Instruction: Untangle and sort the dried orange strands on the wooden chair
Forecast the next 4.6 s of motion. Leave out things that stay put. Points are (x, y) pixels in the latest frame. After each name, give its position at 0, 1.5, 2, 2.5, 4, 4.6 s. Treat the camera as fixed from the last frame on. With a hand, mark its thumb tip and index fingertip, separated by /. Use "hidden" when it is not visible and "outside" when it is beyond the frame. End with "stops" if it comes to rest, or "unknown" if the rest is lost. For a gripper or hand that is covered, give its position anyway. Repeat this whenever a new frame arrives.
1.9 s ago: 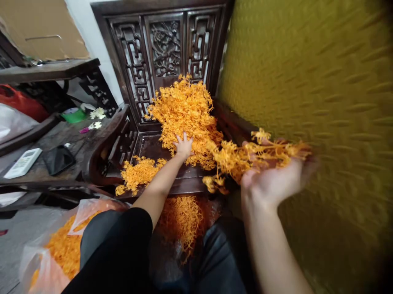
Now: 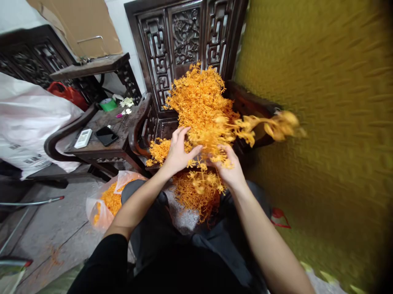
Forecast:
branching orange sprig: (236, 135) (249, 169) (268, 217) (257, 206) (184, 148) (185, 150)
branching orange sprig: hidden (196, 137) (175, 93) (237, 94) (233, 98) (233, 98)
left hand: (201, 148)/(194, 132) (177, 119)/(173, 127) (181, 76)/(179, 79) (237, 98)/(232, 97) (182, 146)/(183, 147) (184, 147)/(182, 146)
right hand: (207, 158)/(213, 149) (254, 181)/(265, 187) (281, 210)/(279, 211) (270, 206)/(264, 211) (187, 147)/(182, 138) (184, 154)/(182, 145)

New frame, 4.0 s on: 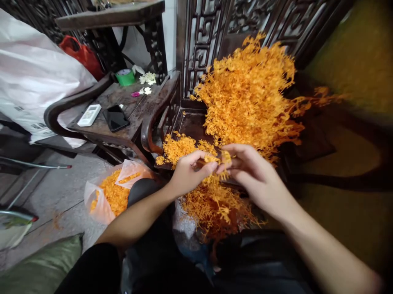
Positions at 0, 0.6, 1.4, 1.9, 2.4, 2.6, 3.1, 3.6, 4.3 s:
branching orange sprig: (218, 166) (219, 168) (218, 167) (211, 173) (211, 170) (212, 171) (212, 171) (216, 170) (226, 178)
left hand: (216, 162)/(216, 162) (219, 164)/(213, 159) (225, 164)/(217, 165) (216, 159)/(213, 163) (216, 158)/(214, 159) (217, 166)/(217, 168) (222, 166)/(214, 162) (224, 166)/(215, 163) (228, 164)/(224, 166)
right hand: (225, 166)/(220, 149) (220, 180)/(215, 160) (231, 177)/(226, 178) (227, 182)/(220, 179) (224, 177)/(216, 170) (222, 176)/(220, 173) (219, 164)/(219, 159) (224, 158)/(227, 154) (259, 153)/(256, 143)

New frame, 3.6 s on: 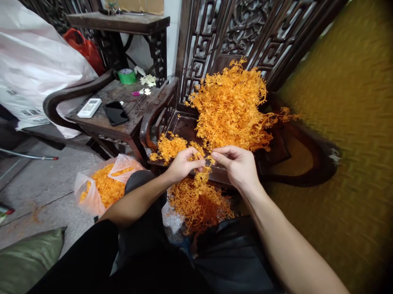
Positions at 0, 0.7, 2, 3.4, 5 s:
branching orange sprig: (203, 165) (209, 170) (203, 169) (205, 169) (203, 212)
left hand: (209, 161)/(202, 160) (212, 159)/(209, 161) (210, 176)/(211, 151) (211, 172)/(206, 175) (213, 220)/(213, 219)
right hand: (210, 155)/(212, 153) (233, 151)/(233, 145) (209, 177)/(205, 175) (238, 155)/(240, 156) (190, 137)/(192, 139)

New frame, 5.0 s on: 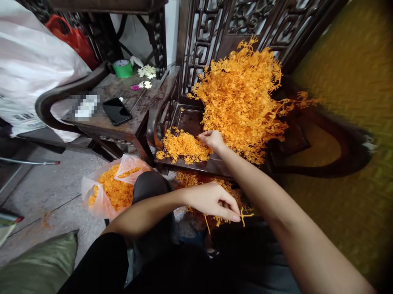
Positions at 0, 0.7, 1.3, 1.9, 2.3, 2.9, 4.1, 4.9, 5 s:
branching orange sprig: (226, 215) (227, 177) (226, 168) (227, 169) (222, 173) (216, 158) (193, 168) (225, 170) (224, 170)
left hand: (241, 224)/(238, 221) (217, 146)/(227, 147) (237, 171)/(221, 142) (238, 172)/(224, 149) (222, 175)/(227, 157) (225, 166)/(219, 147) (191, 139)/(195, 131) (213, 167)/(211, 168) (214, 168)/(210, 169)
right hand: (198, 132)/(201, 133) (240, 176)/(229, 180) (241, 177)/(245, 165) (246, 173)/(240, 167) (226, 181)/(228, 171) (288, 154)/(286, 145) unknown

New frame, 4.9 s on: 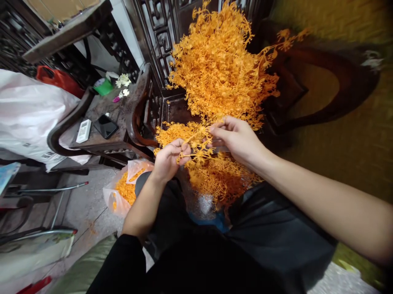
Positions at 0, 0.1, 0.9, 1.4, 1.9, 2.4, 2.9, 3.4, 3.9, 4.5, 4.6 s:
branching orange sprig: (198, 149) (196, 149) (193, 145) (190, 139) (183, 141) (183, 141) (170, 132) (183, 139) (160, 131) (208, 161) (208, 159)
left hand: (183, 149)/(183, 151) (182, 150)/(181, 152) (183, 138)/(201, 145) (199, 145)/(196, 143) (192, 136)/(192, 139) (191, 136)/(188, 145) (185, 136)/(185, 142) (187, 140)/(188, 145) (167, 134)/(166, 141) (205, 169)/(202, 174) (204, 168)/(200, 173)
right hand: (207, 129)/(212, 131) (212, 131)/(215, 130) (213, 135)/(211, 139) (206, 141)/(198, 136) (198, 152)/(191, 150) (196, 147)/(196, 150) (199, 150)/(201, 146) (200, 140)/(204, 138) (219, 143)/(219, 138) (211, 172)/(211, 160) (208, 170)/(207, 160)

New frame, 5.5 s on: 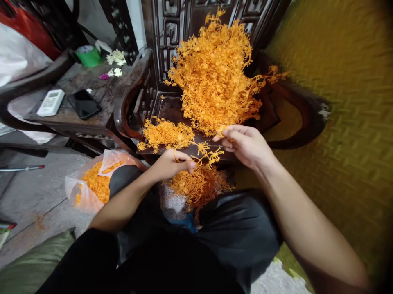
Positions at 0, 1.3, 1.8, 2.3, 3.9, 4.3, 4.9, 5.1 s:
branching orange sprig: (201, 155) (190, 148) (185, 149) (168, 145) (193, 162) (188, 159) (194, 184) (194, 176)
left hand: (197, 166)/(194, 174) (196, 153)/(190, 156) (190, 149)/(188, 147) (177, 139)/(172, 141) (194, 173)/(196, 144) (184, 169)/(191, 142) (191, 191)/(202, 170) (191, 183)/(201, 165)
right hand: (222, 130)/(224, 133) (196, 141)/(200, 152) (195, 147)/(191, 153) unknown

